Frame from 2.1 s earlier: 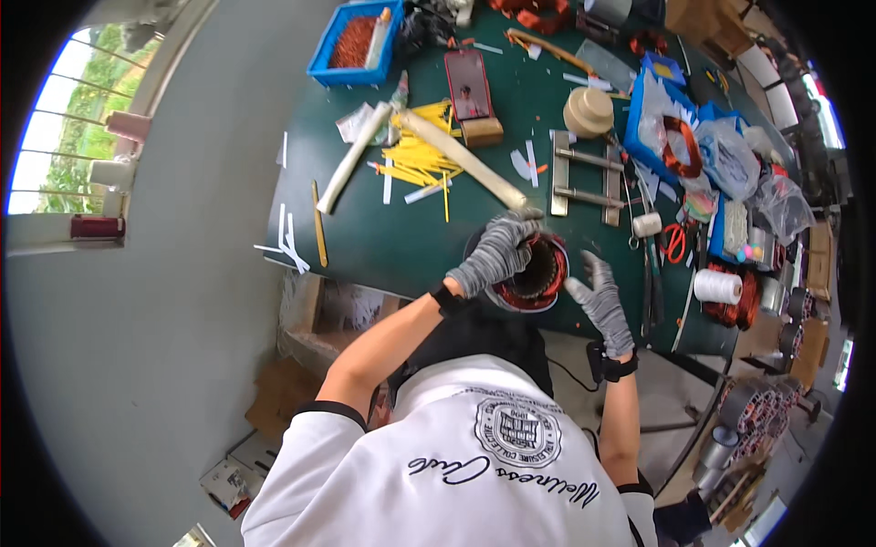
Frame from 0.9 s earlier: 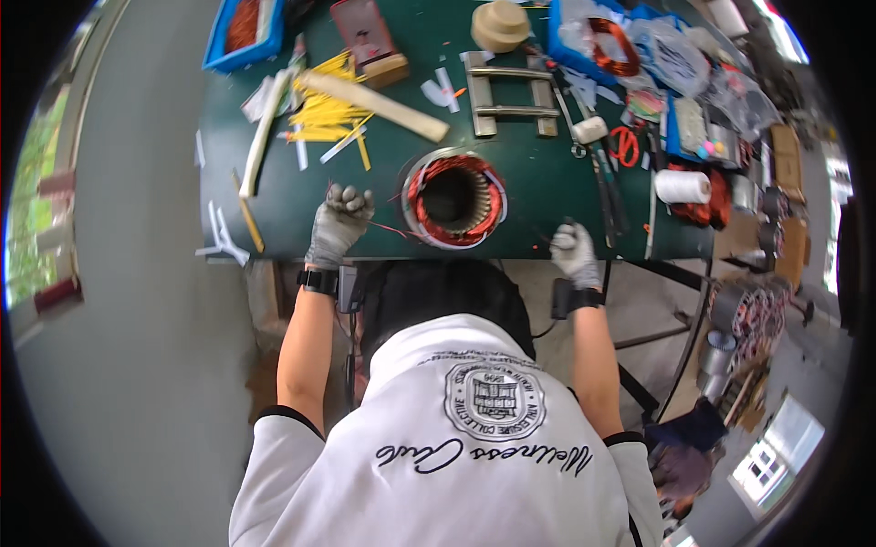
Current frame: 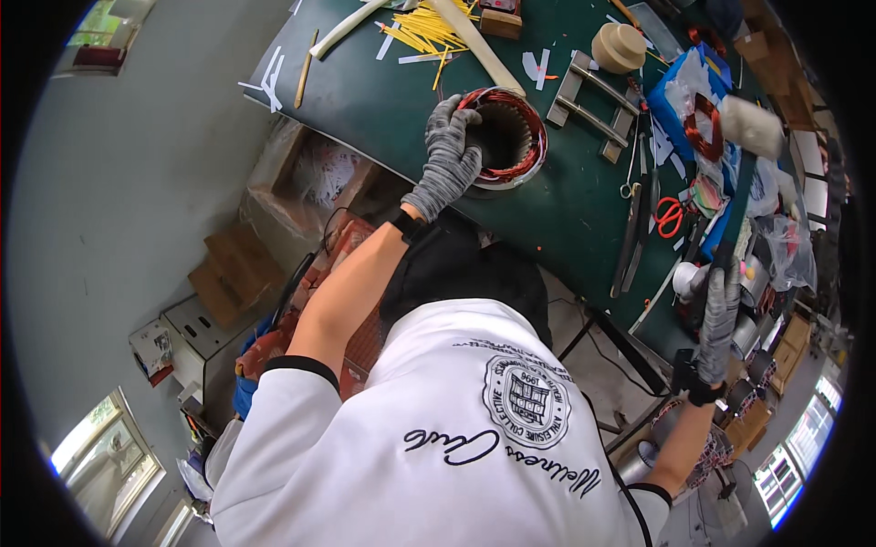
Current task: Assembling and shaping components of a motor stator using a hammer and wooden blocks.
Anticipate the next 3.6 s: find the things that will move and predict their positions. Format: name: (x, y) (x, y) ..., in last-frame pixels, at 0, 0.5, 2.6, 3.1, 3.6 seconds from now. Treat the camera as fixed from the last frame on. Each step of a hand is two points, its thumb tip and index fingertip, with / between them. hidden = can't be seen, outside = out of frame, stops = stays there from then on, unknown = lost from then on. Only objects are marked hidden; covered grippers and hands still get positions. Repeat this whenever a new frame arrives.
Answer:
left hand: (462, 145)/(476, 118) (488, 146)/(489, 137) (464, 140)/(470, 130) (470, 127)/(477, 124) (474, 136)/(488, 126)
right hand: (713, 264)/(711, 247) (772, 161)/(766, 115) (705, 155)/(708, 118) (722, 129)/(722, 102) (708, 171)/(715, 151)

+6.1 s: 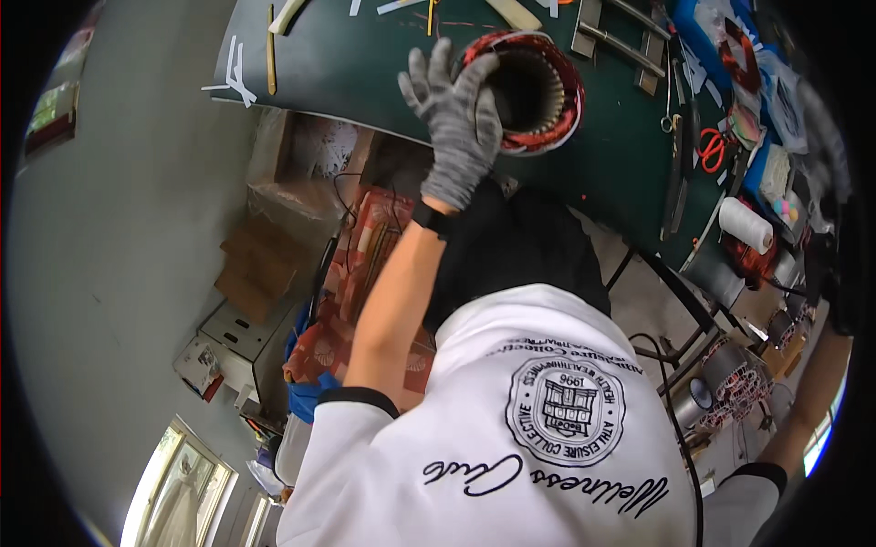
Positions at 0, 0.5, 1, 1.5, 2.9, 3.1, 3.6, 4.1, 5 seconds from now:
motor stator with copper windings: (523, 93) (543, 89) (552, 90) (532, 81) (532, 81) (534, 78) (540, 82) (534, 77) (536, 75)
white-headed mallet with teal handle: hidden hidden hidden (649, 172) (694, 116) (641, 177) (692, 123) (670, 115) (608, 18)
left hand: (514, 83)/(525, 62) (508, 82)/(525, 60) (501, 86)/(512, 66) (512, 103)/(456, 75) (534, 144)/(545, 126) (530, 145)/(551, 129) (506, 147)/(528, 115) (568, 139)/(581, 92) (555, 138)/(572, 96)
right hand: (785, 188)/(785, 158) (785, 150)/(760, 107) unknown

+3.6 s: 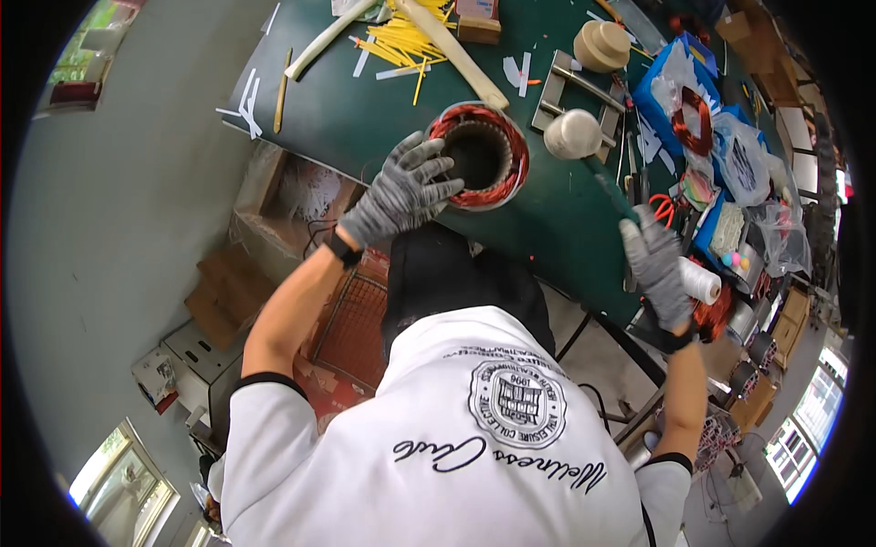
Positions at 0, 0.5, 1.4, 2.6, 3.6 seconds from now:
white-headed mallet with teal handle: (604, 178) (586, 174) (532, 97) (616, 204) (616, 204)
left hand: (446, 212)/(464, 185) (500, 204)/(511, 163) (489, 204)/(504, 166) (473, 103)/(487, 112) (478, 229)/(464, 217)
right hand: (624, 230)/(627, 215) (604, 208)/(611, 193) (571, 153)/(568, 127) (521, 129)/(506, 123) (565, 209)/(568, 197)

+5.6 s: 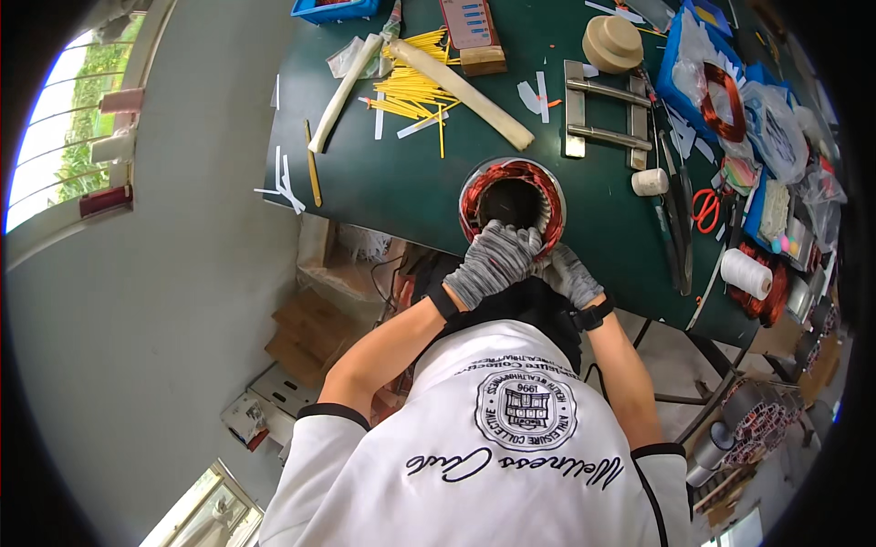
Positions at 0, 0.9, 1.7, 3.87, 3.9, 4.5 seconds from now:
motor stator with copper windings: (512, 209) (541, 221) (549, 225) (513, 201) (514, 200) (522, 196)
left hand: (528, 262)/(527, 232) (515, 189)/(518, 200) (483, 182)/(495, 134) (484, 196)/(486, 147) (486, 197)/(487, 149) (491, 186)/(469, 138)
right hand: (533, 244)/(526, 238) (592, 243)/(575, 257) (600, 248)/(582, 247) (550, 250)/(561, 225) (555, 258)/(568, 227) (678, 254)/(688, 236)

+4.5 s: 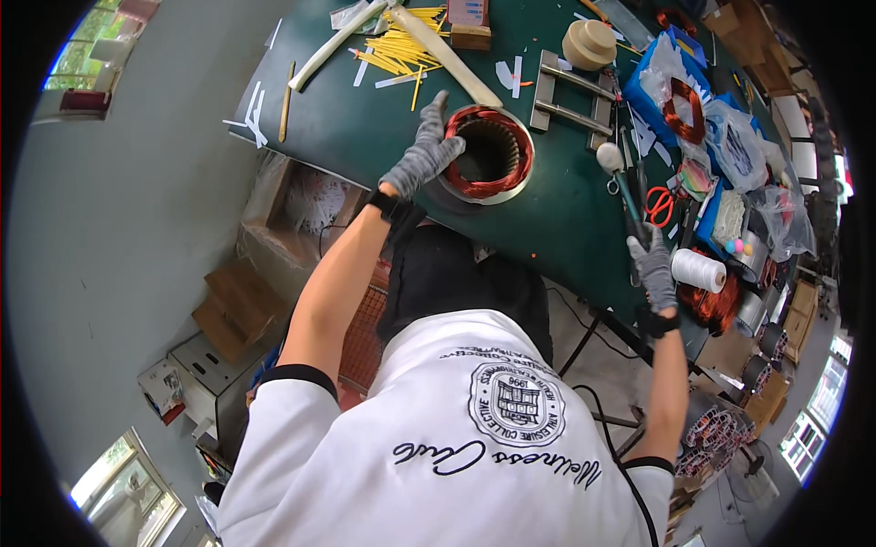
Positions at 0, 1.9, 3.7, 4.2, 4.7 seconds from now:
motor stator with copper windings: (483, 155) (478, 160) (495, 162) (504, 166) (505, 163)
white-headed mallet with teal handle: (626, 196) hidden hidden hidden (597, 155)
left hand: (456, 142)/(444, 94) (450, 152)/(459, 144) (469, 141)/(468, 146) (476, 139)/(488, 141) (477, 156)/(483, 150)
right hand: (631, 243)/(640, 229) (692, 88)/(683, 75) (733, 103)/(737, 115) (690, 195)/(696, 158) (678, 204)/(680, 169)

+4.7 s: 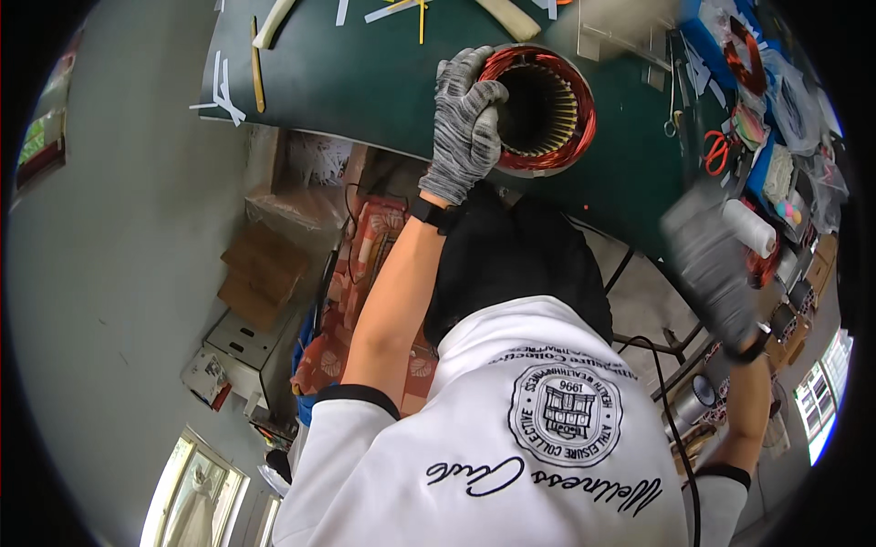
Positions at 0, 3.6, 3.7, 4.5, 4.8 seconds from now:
motor stator with copper windings: (534, 109) (507, 117) (505, 119) (507, 123) (496, 117)
white-headed mallet with teal handle: (654, 103) (587, 161) (594, 147) (641, 196) (731, 96)
left hand: (496, 105)/(502, 95) (458, 120)/(466, 115) (466, 115)/(473, 112) (466, 105)/(478, 101) (514, 181)/(527, 153)
right hand: (751, 182)/(751, 134) (693, 191)/(691, 150) (698, 204)/(690, 156) (617, 235)/(621, 215) (711, 177)/(718, 141)

